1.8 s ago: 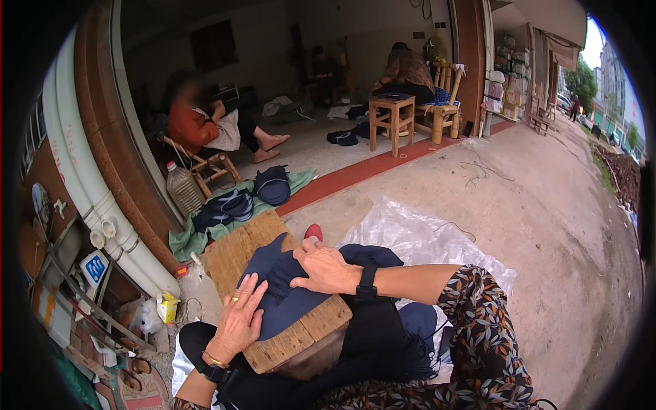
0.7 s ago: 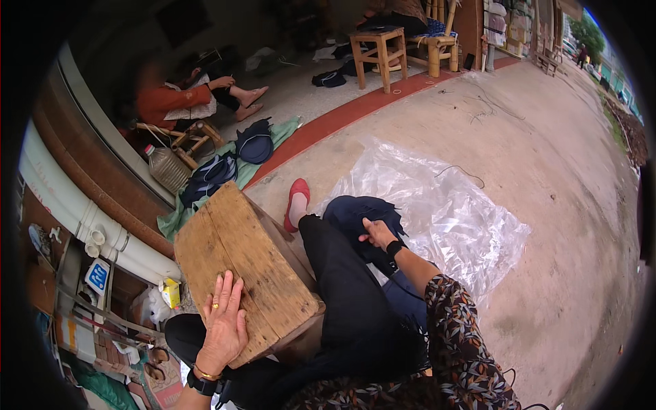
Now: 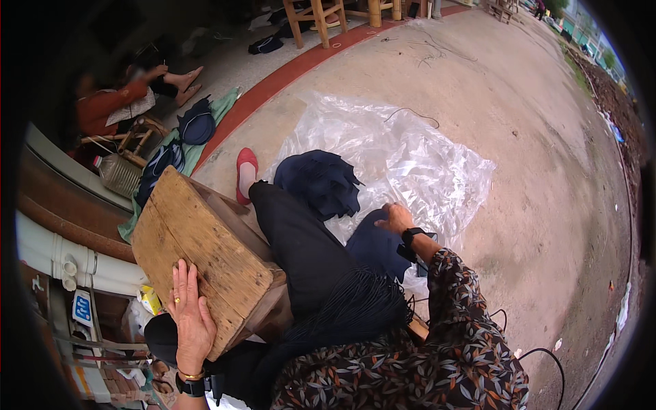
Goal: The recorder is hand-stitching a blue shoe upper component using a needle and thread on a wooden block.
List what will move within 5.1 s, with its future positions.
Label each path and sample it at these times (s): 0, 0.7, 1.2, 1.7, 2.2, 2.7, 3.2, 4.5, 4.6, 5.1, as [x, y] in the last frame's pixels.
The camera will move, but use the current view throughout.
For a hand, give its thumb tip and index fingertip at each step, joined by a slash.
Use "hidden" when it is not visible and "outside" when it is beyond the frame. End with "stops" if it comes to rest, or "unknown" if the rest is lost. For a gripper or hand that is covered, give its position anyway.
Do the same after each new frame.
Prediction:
navy shoe upper: [377, 244] [378, 235] [317, 107] [189, 276] [195, 256] stops
purple plastic needle: hidden hidden [369, 104] hidden hidden hidden hidden [296, 227] stops
right hand: [378, 222]/[385, 209] [393, 238]/[405, 234] [339, 108]/[336, 95] [146, 269]/[144, 253] unknown

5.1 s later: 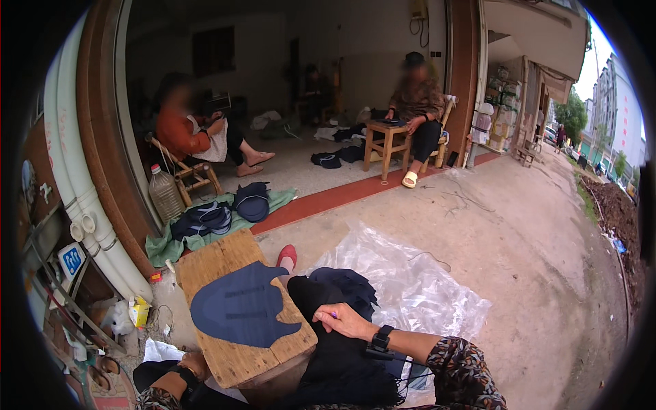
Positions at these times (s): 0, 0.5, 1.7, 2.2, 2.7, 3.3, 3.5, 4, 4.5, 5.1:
purple plastic needle: [333, 315] [338, 307] hidden [326, 294] [363, 356] [381, 284] [418, 243] [378, 307] [317, 315] [279, 331]
black lace cord: hidden hidden hidden hidden [356, 368] [345, 330] [353, 312] [295, 357] [275, 336] [271, 335]
right hand: [319, 311]/[317, 320] [320, 316]/[317, 316] [307, 267]/[302, 283] [315, 269]/[315, 288] [358, 368]/[358, 364] [371, 288]/[373, 291] [410, 238]/[407, 247] [375, 310]/[377, 314] [317, 308]/[304, 311] [281, 337]/[268, 328]

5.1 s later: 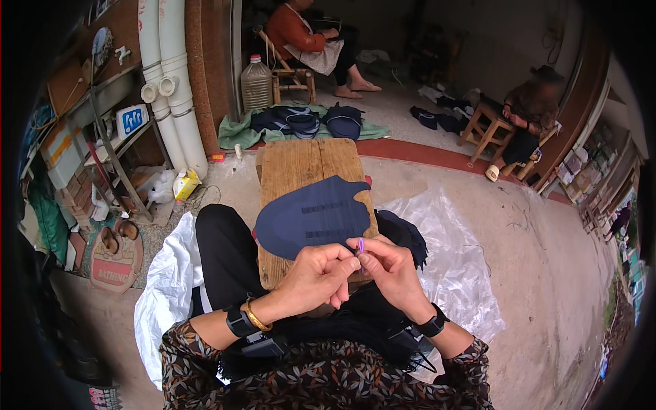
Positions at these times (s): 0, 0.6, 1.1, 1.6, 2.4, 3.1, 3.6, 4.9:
purple plastic needle: [361, 250] [352, 258] hidden hidden [377, 251] [377, 246] [359, 247] [356, 241]
black lace cord: [352, 250] [348, 258] [348, 269] [353, 276] [362, 286] [364, 278] [370, 279] [385, 279]
left hand: [355, 260]/[357, 270] [350, 264]/[351, 277] [349, 269]/[345, 278] [351, 286]/[342, 292] [350, 268]/[360, 272] [355, 291]/[359, 289] [338, 263]/[339, 234] unknown
right hand: [360, 256]/[351, 242] [359, 265]/[353, 257] [363, 277]/[354, 269] [360, 290]/[357, 283] [383, 243]/[370, 248] [371, 251]/[361, 245] [356, 247]/[366, 244] [361, 255]/[364, 251]

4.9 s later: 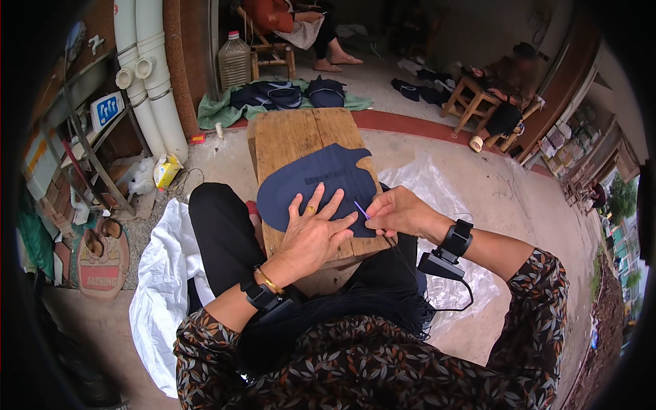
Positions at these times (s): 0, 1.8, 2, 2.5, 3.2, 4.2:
purple plastic needle: [362, 210] [345, 165] [353, 163] [419, 137] [353, 189] [346, 180]
black lace cord: [395, 248] [345, 195] [352, 194] [391, 173] [379, 227] [387, 230]
right hand: [369, 224]/[371, 221] [345, 140]/[343, 151] [352, 144]/[349, 156] [414, 146]/[403, 148] [354, 192]/[362, 203] [333, 169]/[342, 160]

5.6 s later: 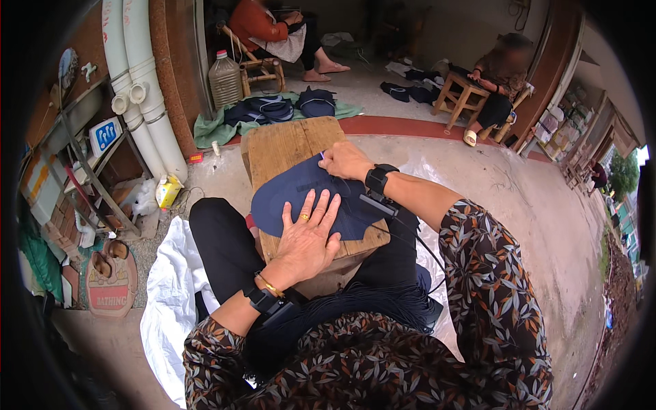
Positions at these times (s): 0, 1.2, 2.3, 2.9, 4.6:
navy shoe upper: [312, 199] [335, 211] [325, 197] [324, 201] [322, 195]
purple plastic needle: [323, 156] hidden [363, 196] [366, 202] [322, 203]
black lace cord: [346, 195] [422, 169] [340, 211] [333, 217] [320, 213]
left hand: [334, 237]/[337, 202] [310, 233]/[338, 226] [321, 246]/[312, 189] [307, 253]/[315, 192] [305, 230]/[298, 190]
right hand: [321, 162]/[332, 164] [490, 125]/[489, 125] [361, 208]/[365, 202] [372, 215]/[377, 212] [333, 203]/[337, 200]

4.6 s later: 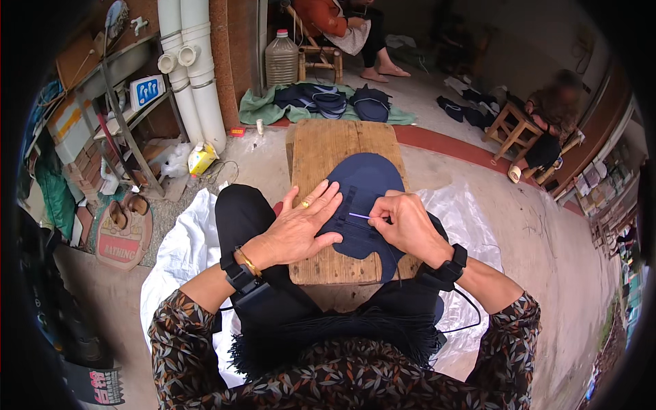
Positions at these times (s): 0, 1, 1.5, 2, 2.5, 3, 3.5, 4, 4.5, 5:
navy shoe upper: [363, 207] [366, 208] [358, 210] [365, 223] [359, 227] [361, 226] [367, 231] stops
purple plastic needle: [362, 216] [342, 209] [345, 209] [355, 214] [348, 212] [342, 196] [356, 197] [369, 199] [383, 200] [374, 195]
black lace cord: [357, 227] [357, 231] [356, 231] [361, 248] [356, 249] [355, 248] [394, 177] [425, 189] [358, 226] [353, 222]
left hand: [337, 240]/[339, 196] [336, 237]/[347, 208] [338, 240]/[335, 209] [335, 242]/[350, 225] [344, 249]/[354, 221] [345, 247]/[349, 223] [340, 249]/[351, 219] [340, 250]/[354, 211] [339, 262]/[351, 223] [348, 274]/[344, 225]
right hand: [373, 220]/[378, 217] [359, 221]/[366, 216] [337, 195]/[343, 188] [343, 204]/[346, 197] [337, 189]/[345, 191] [341, 171]/[339, 187] [462, 130]/[452, 136] [503, 158]/[496, 162] [377, 210]/[379, 198] [374, 203]/[380, 199]

